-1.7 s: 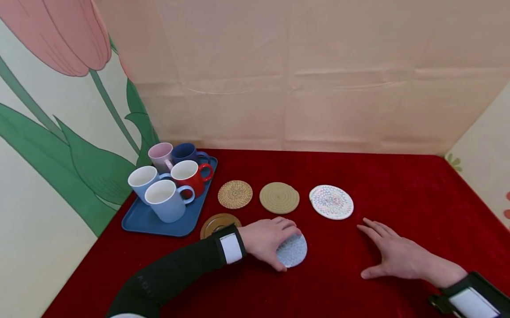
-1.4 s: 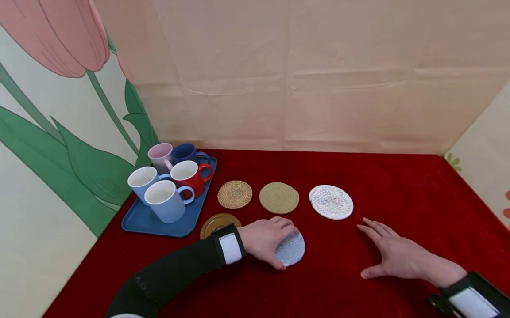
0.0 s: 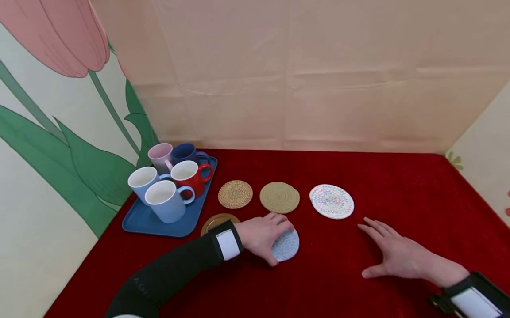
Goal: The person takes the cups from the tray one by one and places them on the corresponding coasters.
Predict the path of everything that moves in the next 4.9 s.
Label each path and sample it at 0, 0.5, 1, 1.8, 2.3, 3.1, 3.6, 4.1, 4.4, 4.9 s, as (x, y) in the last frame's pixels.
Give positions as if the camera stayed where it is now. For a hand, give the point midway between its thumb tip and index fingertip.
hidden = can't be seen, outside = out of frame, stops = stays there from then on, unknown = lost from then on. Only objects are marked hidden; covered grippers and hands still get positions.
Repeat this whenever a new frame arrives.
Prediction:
left hand: (299, 247) (302, 245) (299, 240) (210, 200) (207, 193) (203, 195) (201, 200) (180, 216) (173, 221) (170, 220)
right hand: (373, 249) (373, 249) (373, 245) (314, 220) (306, 224) (301, 226) (269, 204) (261, 202) (261, 195) (259, 194)

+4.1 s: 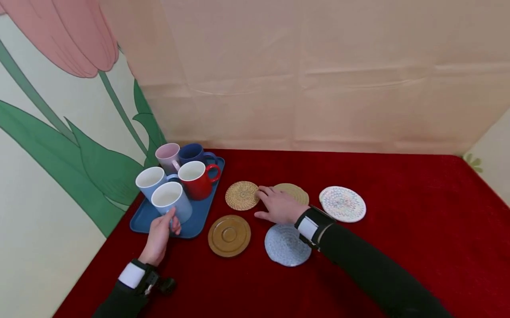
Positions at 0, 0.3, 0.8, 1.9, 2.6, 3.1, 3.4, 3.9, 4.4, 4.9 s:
light blue mug: (171, 202) (172, 204) (174, 204) (215, 189) (238, 181) stops
left hand: (187, 217) (181, 222) (177, 221) (216, 203) (244, 190) (248, 193) (250, 197) stops

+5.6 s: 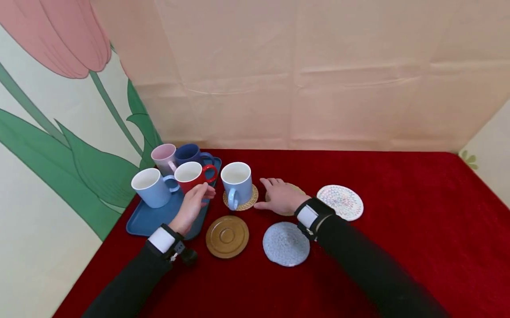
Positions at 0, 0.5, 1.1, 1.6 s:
left hand: (224, 187) (230, 175) (225, 166) (223, 182)
right hand: (272, 192) (294, 197) (308, 204) (315, 205)

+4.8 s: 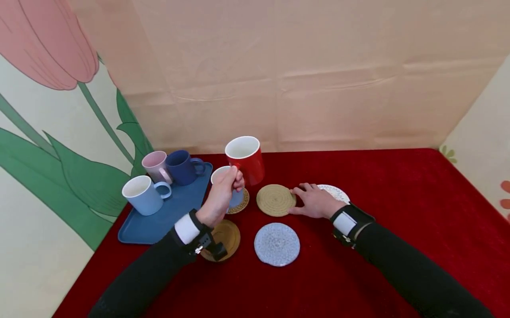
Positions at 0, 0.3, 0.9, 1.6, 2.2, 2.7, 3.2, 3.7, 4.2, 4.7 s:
red mug: (245, 160) (266, 172) (275, 181) (276, 184) stops
left hand: (251, 174) (275, 184) (290, 195) (294, 203) (296, 202) (295, 203) (290, 200) (244, 186) (212, 163) (211, 159)

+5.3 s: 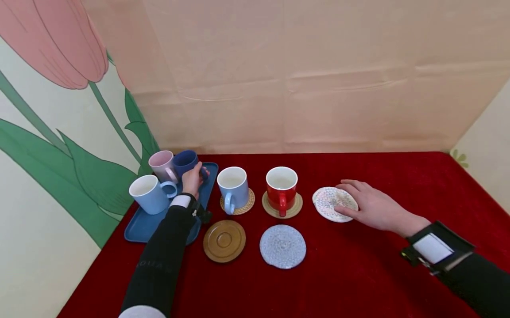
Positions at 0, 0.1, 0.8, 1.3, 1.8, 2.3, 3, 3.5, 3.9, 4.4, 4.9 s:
navy blue mug: (186, 164) (186, 165) (187, 171) (184, 156) (218, 127) (286, 134) (329, 170) (336, 183) (341, 187) stops
left hand: (217, 165) (215, 166) (203, 177) (201, 166) (234, 143) (300, 152) (349, 187) (355, 200) (360, 206) (359, 205) (363, 204)
right hand: (350, 199) (350, 199) (355, 202) (361, 204) stops

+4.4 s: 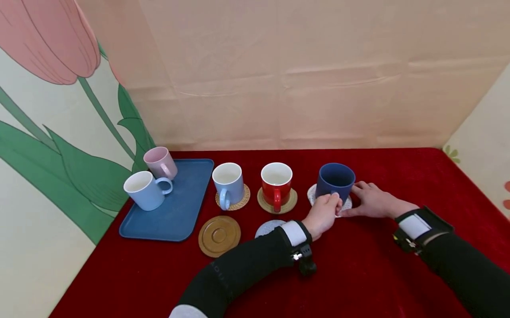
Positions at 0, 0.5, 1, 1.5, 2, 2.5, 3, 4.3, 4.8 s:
left hand: (353, 201) (358, 200) (361, 200) (362, 200) (362, 202) (331, 215) (270, 211) (182, 177) (184, 178)
right hand: (355, 200) (357, 200) (358, 200) (358, 200) (357, 199) (364, 203) (369, 211) (351, 235) (346, 236)

